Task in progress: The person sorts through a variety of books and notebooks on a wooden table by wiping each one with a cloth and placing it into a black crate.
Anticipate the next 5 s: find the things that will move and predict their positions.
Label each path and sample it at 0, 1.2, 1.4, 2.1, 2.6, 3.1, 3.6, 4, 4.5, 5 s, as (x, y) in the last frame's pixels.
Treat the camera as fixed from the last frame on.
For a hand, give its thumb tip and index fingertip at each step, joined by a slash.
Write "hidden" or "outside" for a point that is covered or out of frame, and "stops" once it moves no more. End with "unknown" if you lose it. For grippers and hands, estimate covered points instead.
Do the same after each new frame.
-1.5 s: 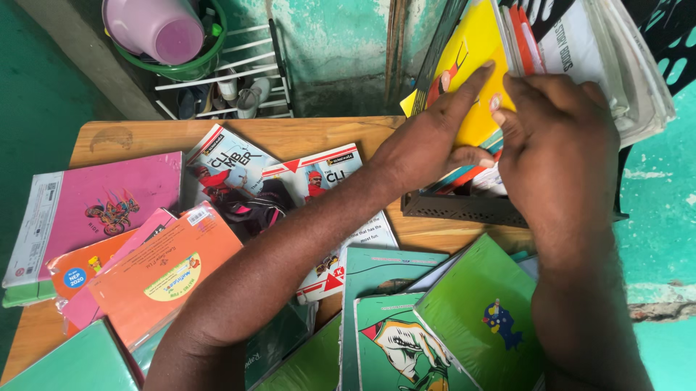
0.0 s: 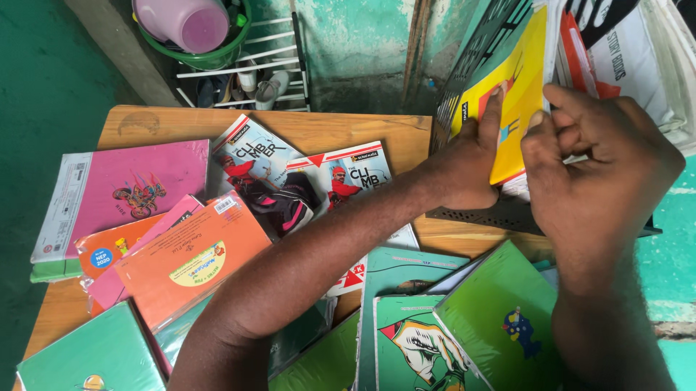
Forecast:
yellow cartoon book: (511, 92) (511, 79) (514, 74) (498, 101) stops
Climber notebook: (353, 215) (353, 215) (353, 215) (353, 215) (353, 215) (346, 217) (339, 170) (331, 175) (350, 167) (364, 161)
dark cloth with pink stripes: (283, 204) (283, 204) (283, 204) (283, 204) (283, 204) (287, 175) (272, 125) (265, 120) (350, 188) (342, 199)
left hand: (489, 188)/(492, 89) (498, 173)/(494, 79) (500, 161)/(535, 70) (418, 162)/(421, 123) (305, 178)/(304, 164) (302, 183)/(279, 164) (297, 133)/(291, 116) (293, 121)/(276, 103) (372, 204)/(365, 152) (351, 210)/(367, 191)
right hand: (548, 122)/(554, 99) (522, 129)/(544, 100) (531, 110)/(560, 78) (442, 187)/(454, 190) (366, 208)/(386, 166) (369, 187)/(377, 179) (377, 166)/(379, 157) (370, 190)/(356, 176) (392, 163)/(369, 161) (400, 157)/(373, 154)

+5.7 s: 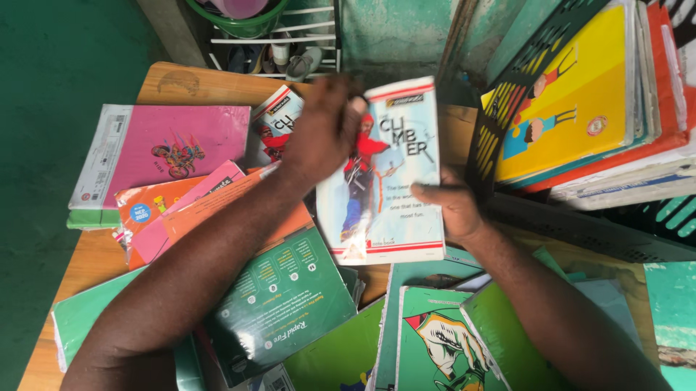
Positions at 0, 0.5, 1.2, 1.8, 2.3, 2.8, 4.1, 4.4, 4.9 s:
Climber notebook: (381, 174) (381, 186) (386, 191) (384, 191) (392, 209) (406, 189) (425, 121) (478, 85) (481, 86)
dark cloth with pink stripes: (346, 96) (376, 101) (362, 104) (390, 103) (346, 137) (388, 115) (424, 186) (437, 189) (434, 196)
left hand: (360, 104)/(358, 84) (391, 144)/(400, 101) (387, 129)/(385, 94) (398, 143)/(406, 98) (410, 162)/(416, 113) (387, 128)/(386, 110) (416, 202)/(422, 180) (419, 204)/(443, 177) (421, 203)/(438, 189)
right hand: (421, 187)/(401, 170) (417, 176)/(405, 158) (416, 177)/(408, 150) (412, 182)/(411, 133) (420, 160)/(422, 131) (445, 152)/(458, 121) (443, 149)/(432, 141) (470, 140)/(467, 120) (467, 144)/(467, 122)

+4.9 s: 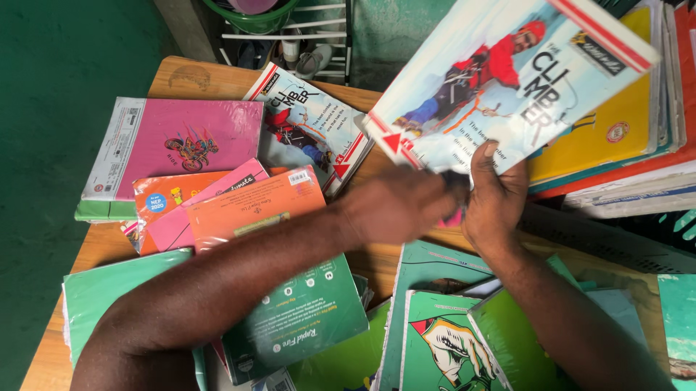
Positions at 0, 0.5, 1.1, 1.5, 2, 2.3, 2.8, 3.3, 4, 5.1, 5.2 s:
Climber notebook: (506, 89) (484, 106) (406, 94) (441, 96) (453, 104) (436, 116) (448, 114) (414, 100) (398, 180) (424, 159) (440, 153)
dark cloth with pink stripes: (452, 198) (376, 114) (335, 86) (365, 113) (358, 80) (447, 182) (418, 158) (328, 90) (369, 87) (448, 165) (430, 139)
left hand: (437, 205)/(455, 191) (368, 91)/(364, 74) (327, 71)/(336, 75) (365, 100)/(363, 103) (360, 82)/(344, 58) (446, 190)/(463, 138) (409, 177)/(426, 148) (355, 97)/(344, 76) (383, 100)/(345, 38) (429, 184)/(461, 154) (417, 160)/(439, 125)
right hand: (486, 147)/(487, 125) (487, 149)/(473, 132) (527, 157)/(464, 122) (455, 160)/(474, 123) (467, 160)/(473, 118) (473, 152)/(468, 128) (510, 137)/(510, 98) (475, 148)/(478, 116) (424, 186)/(419, 163) (488, 153)/(460, 144) (491, 150)/(468, 138)

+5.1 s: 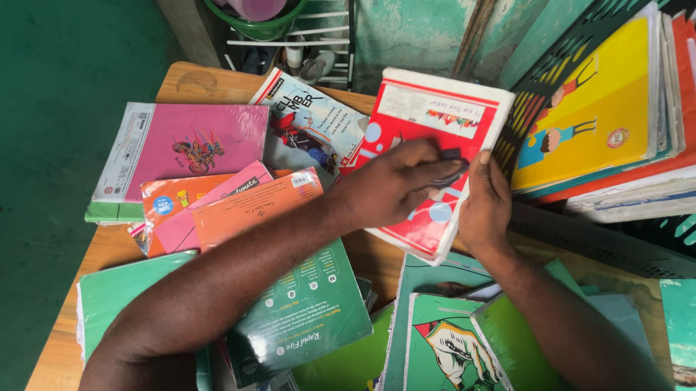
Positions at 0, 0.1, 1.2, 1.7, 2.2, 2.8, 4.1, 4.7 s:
Climber notebook: (424, 163) (440, 157) (476, 134) (493, 122) (452, 165) (526, 118) (487, 125) (475, 139)
dark cloth with pink stripes: (448, 168) (429, 143) (456, 172) (425, 141) (384, 86) (394, 146) (451, 272) (405, 287)
left hand: (429, 187)/(461, 158) (417, 164)/(438, 129) (439, 198)/(455, 174) (410, 168)/(423, 130) (382, 103)/(374, 62) (398, 137)/(392, 136) (431, 272)/(447, 257) (394, 130)/(381, 106)
right hand: (487, 156)/(459, 148) (491, 154)/(467, 142) (533, 151)/(517, 128) (552, 142)/(533, 115) (509, 164)/(503, 134) (581, 130)/(569, 101) (556, 138)/(527, 116) (559, 139)/(522, 116)

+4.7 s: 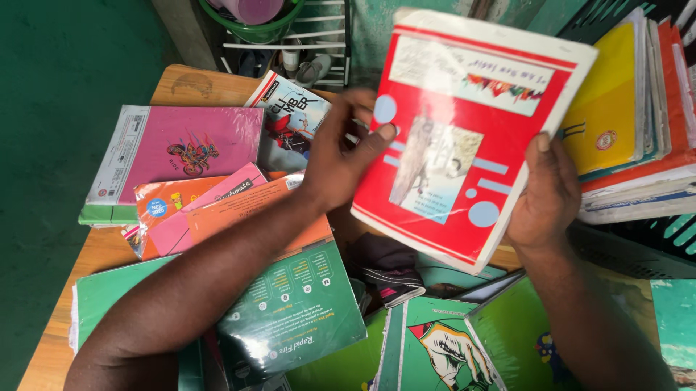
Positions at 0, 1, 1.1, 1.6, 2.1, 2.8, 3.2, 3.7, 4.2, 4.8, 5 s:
yellow cartoon book: (601, 109) (621, 124) (617, 105) (619, 54) hidden hidden hidden (527, 123) stops
Climber notebook: (468, 141) (571, 73) (626, 77) (662, 93) (636, 86) (601, 103) (597, 103) (581, 114) (571, 92) (539, 95) (539, 95)
black plastic crate: (604, 193) (604, 193) (604, 193) (604, 193) (604, 193) (604, 193) (604, 193) (604, 193) (627, 199) (622, 195) (581, 197)
left hand: (388, 133)/(376, 109) (529, 151)/(533, 118) (551, 157)/(570, 95) (615, 174)/(641, 100) (571, 177)/(576, 119) (563, 187)/(600, 128) (548, 198)/(577, 127) (516, 216)/(522, 208) (479, 179)/(488, 172) (471, 160)/(479, 143) (416, 162)/(437, 112)
right hand: (550, 141)/(513, 118) (607, 134)/(642, 86) (599, 136)/(632, 105) outside/(667, 126) (610, 138)/(636, 137) (639, 121)/(674, 109) (618, 146)/(671, 104) (596, 150)/(639, 109) (537, 179)/(567, 129) (484, 197)/(497, 160) (436, 197)/(439, 161)

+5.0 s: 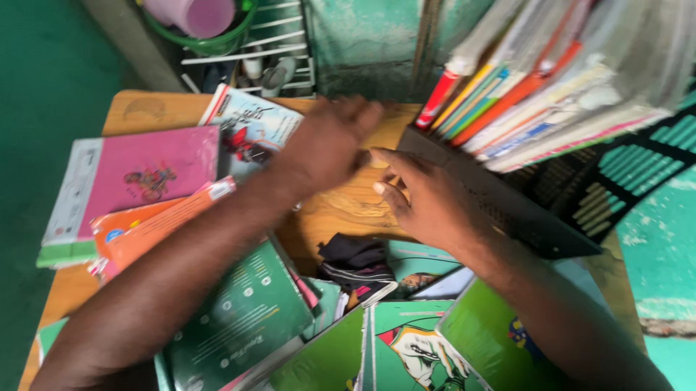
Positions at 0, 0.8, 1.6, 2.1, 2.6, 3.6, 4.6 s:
Climber notebook: (256, 133) (287, 157) (307, 191) (333, 164) (351, 129) (331, 130) (326, 117)
dark cloth with pink stripes: (357, 264) (357, 264) (357, 264) (356, 283) (309, 130) (354, 100) (238, 73)
left hand: (363, 160)/(375, 109) (268, 134)/(228, 109) (308, 140)/(305, 114) (376, 271)/(380, 262) (316, 133)/(296, 89) (376, 139)/(384, 83) (258, 58)/(254, 53)
right hand: (382, 192)/(380, 157) (341, 177)/(335, 176) (350, 187)/(341, 186) (365, 165)/(349, 159) (361, 161)/(355, 144) (362, 158)/(360, 139) (362, 169)/(358, 141)

